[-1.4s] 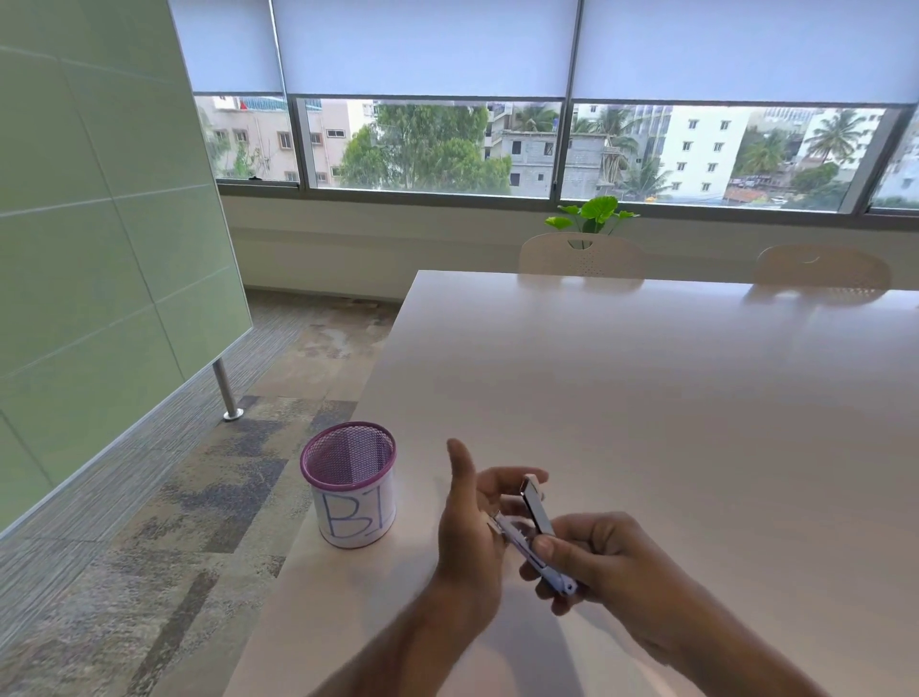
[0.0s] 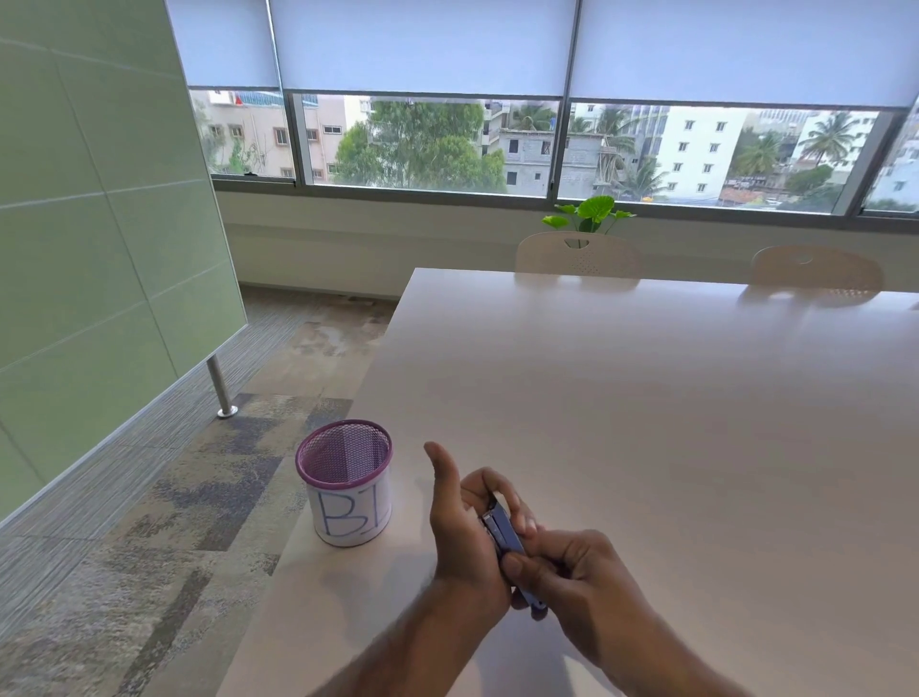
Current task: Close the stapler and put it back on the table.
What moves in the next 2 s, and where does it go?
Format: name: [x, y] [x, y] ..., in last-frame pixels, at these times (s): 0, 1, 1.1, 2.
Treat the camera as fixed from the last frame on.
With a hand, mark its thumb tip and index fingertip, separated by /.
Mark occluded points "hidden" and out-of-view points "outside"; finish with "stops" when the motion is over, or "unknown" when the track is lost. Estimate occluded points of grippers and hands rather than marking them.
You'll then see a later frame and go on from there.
small metal stapler: [513, 553] [535, 612] [534, 621] [538, 673]
left hand: [443, 447]/[518, 514] [502, 506]/[479, 471] [484, 521]/[458, 475] [462, 519]/[450, 472]
right hand: [500, 560]/[484, 559] [526, 636]/[561, 632] [525, 639]/[572, 646] [688, 458]/[666, 500]

